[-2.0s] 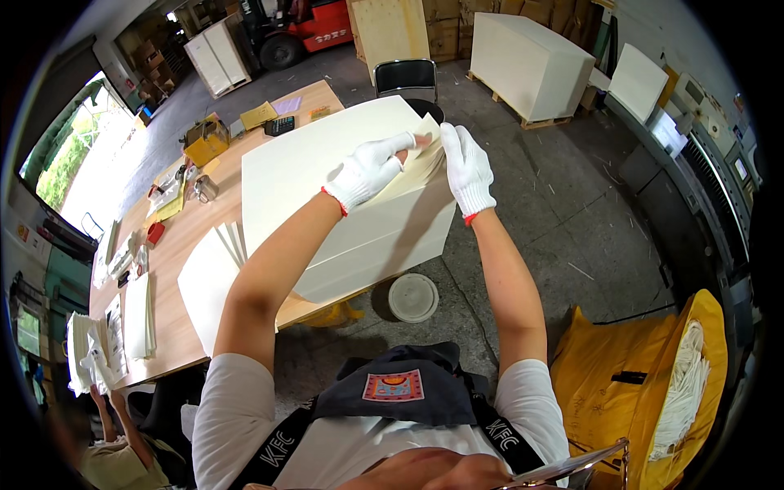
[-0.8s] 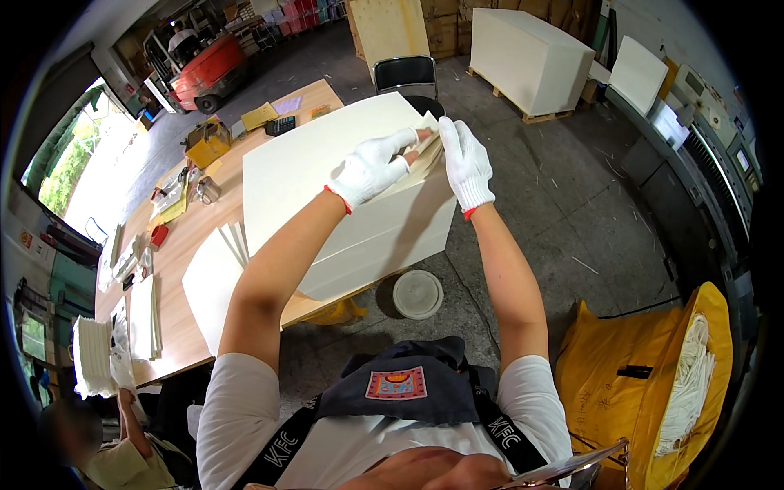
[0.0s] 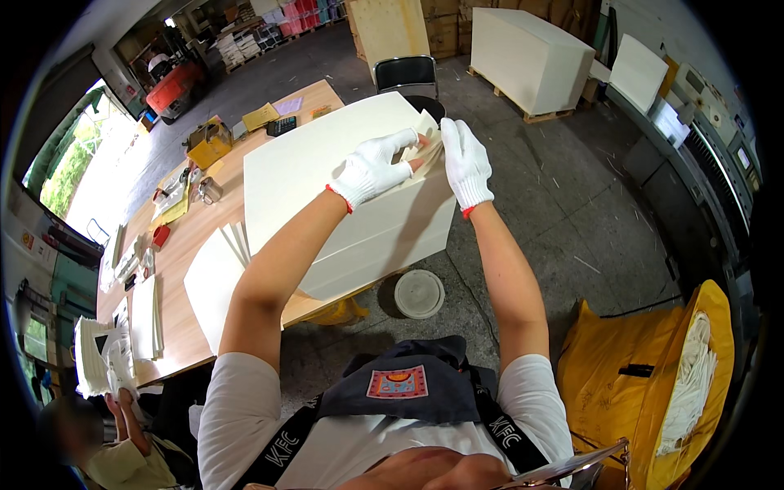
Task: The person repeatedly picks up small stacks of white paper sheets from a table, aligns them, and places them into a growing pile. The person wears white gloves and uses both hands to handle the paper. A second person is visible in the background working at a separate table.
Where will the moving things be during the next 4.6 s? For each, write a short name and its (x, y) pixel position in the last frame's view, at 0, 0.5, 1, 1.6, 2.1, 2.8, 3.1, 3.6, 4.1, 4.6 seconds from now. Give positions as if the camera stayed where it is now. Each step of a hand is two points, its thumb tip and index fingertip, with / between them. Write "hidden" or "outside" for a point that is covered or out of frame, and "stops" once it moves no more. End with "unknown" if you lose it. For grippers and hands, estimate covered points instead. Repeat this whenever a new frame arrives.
left hand: (413, 166)/(421, 143) (412, 174)/(425, 151) (412, 160)/(421, 140) (418, 164)/(422, 140) (417, 169)/(422, 150) (419, 171)/(423, 150) (416, 163)/(425, 148) (416, 163)/(435, 145) (421, 173)/(426, 157) (413, 172)/(433, 154)
right hand: (445, 123)/(447, 137) (436, 163)/(462, 162) (435, 137)/(448, 142) (451, 131)/(451, 147) (450, 132)/(451, 148) (451, 132)/(451, 148) (450, 130)/(450, 151) (461, 138)/(466, 162) (452, 150)/(457, 160) (443, 161)/(460, 168)

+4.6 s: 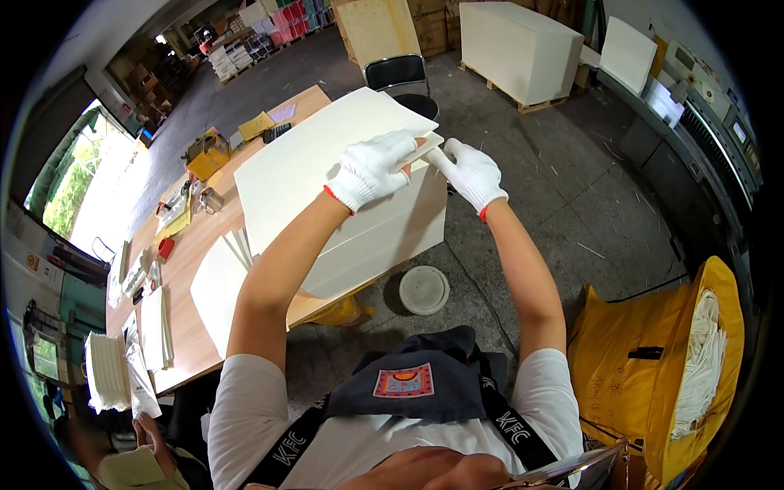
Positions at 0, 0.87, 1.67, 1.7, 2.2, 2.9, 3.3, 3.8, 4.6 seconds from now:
left hand: (402, 165)/(420, 146) (409, 160)/(413, 139) (406, 159)/(411, 142) (405, 158)/(411, 142) (409, 163)/(411, 146) (411, 166)/(413, 147) (410, 163)/(417, 143) (405, 169)/(410, 147) (405, 154)/(406, 139)
right hand: (431, 152)/(449, 158) (435, 125)/(437, 142) (435, 137)/(432, 132) (435, 138)/(431, 131) (435, 139)/(430, 130) (431, 133)/(437, 139) (433, 135)/(437, 137) (410, 195)/(417, 162) (425, 153)/(444, 145)

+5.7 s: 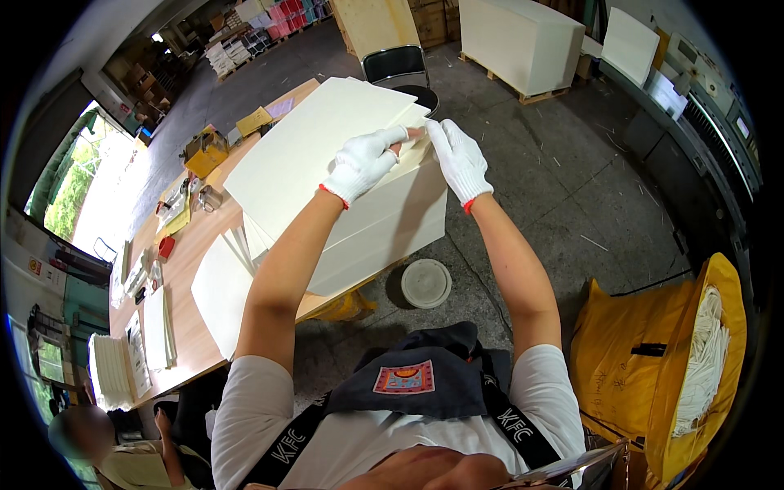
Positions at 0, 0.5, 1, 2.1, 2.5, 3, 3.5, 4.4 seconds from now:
bundle of white paper sheets: (305, 151) (305, 151) (306, 152) (307, 151) (307, 154) (307, 154) (330, 242) (167, 284)
left hand: (405, 154)/(411, 138) (404, 153)/(409, 141) (405, 163)/(412, 143) (409, 163)/(413, 147) (397, 155)/(411, 124) (336, 254)/(334, 245) (269, 298)/(313, 266) (207, 340)/(201, 334)
right hand: (432, 124)/(437, 139) (433, 123)/(438, 140) (436, 119)/(435, 145) (436, 130)/(435, 149) (434, 115)/(423, 116) (352, 162)/(349, 160) (460, 228)/(451, 226) (222, 296)/(232, 289)

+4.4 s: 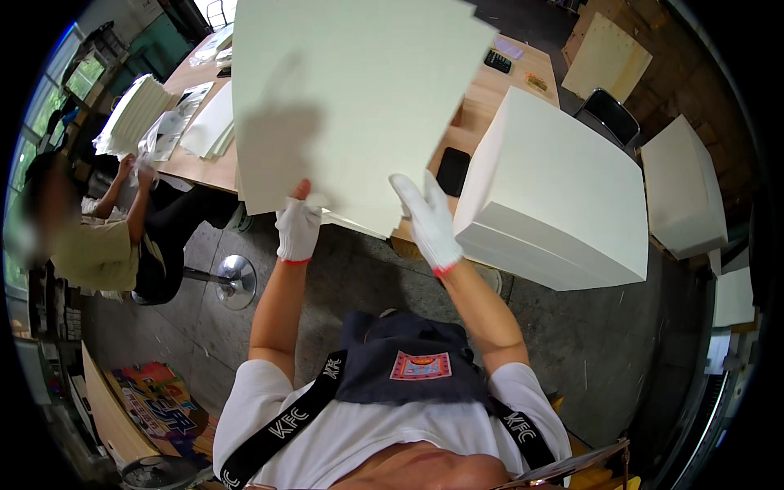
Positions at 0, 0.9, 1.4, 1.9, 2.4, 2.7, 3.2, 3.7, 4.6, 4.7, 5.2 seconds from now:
bundle of white paper sheets: (347, 104) (346, 148) (361, 150) stops
bundle of white paper sheets: (566, 178) (566, 178) (566, 178) (566, 178) (566, 178) (580, 180) (585, 177) stops
left hand: (304, 187)/(300, 175) (321, 188)/(318, 186) (432, 227)/(439, 204) (620, 225)/(624, 213) (526, 92)/(501, 69) (531, 105)/(513, 70) (620, 226)/(623, 219) (620, 234)/(631, 230) (623, 242)/(628, 236) (620, 244)/(626, 234) (628, 235)/(633, 230)
right hand: (398, 178)/(397, 173) (385, 183)/(383, 189) (552, 305)/(542, 316) (644, 262)/(636, 270) (634, 275)/(639, 273) (635, 275)/(639, 276) (634, 256)/(634, 266) (661, 240)/(641, 248) stops

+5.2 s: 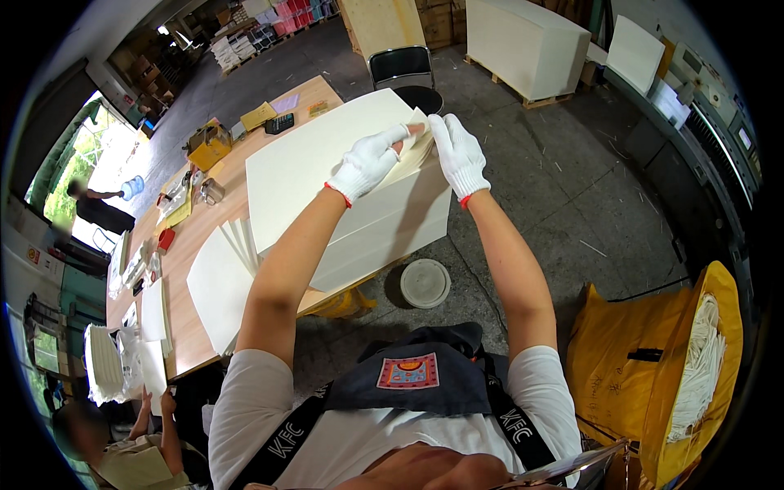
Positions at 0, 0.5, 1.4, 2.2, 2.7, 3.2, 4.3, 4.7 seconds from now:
left hand: (403, 148)/(410, 138) (409, 160)/(409, 146) (409, 163)/(415, 145) (409, 149)/(414, 133) (408, 160)/(412, 142) (412, 163)/(416, 147) (406, 154)/(417, 140) (405, 151)/(418, 147)
right hand: (434, 120)/(439, 132) (436, 120)/(441, 131) (435, 122)/(439, 133) (427, 149)/(447, 138) (437, 126)/(440, 139) (437, 131)/(437, 133) (435, 130)/(443, 139) (434, 144)/(448, 141)

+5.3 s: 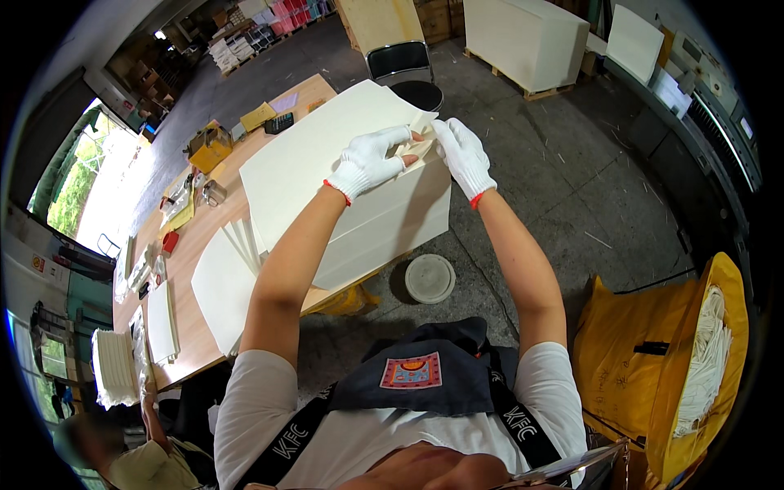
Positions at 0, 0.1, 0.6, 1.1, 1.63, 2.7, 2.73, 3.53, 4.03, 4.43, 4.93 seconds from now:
right hand: (436, 124)/(440, 145) (436, 124)/(440, 144) (431, 153)/(451, 147) (433, 121)/(436, 135) (437, 123)/(439, 132) (436, 134)/(434, 127) (436, 133)/(434, 127) (433, 139)/(443, 137) (435, 145)/(448, 140) (438, 130)/(439, 148) (455, 114)/(453, 121)

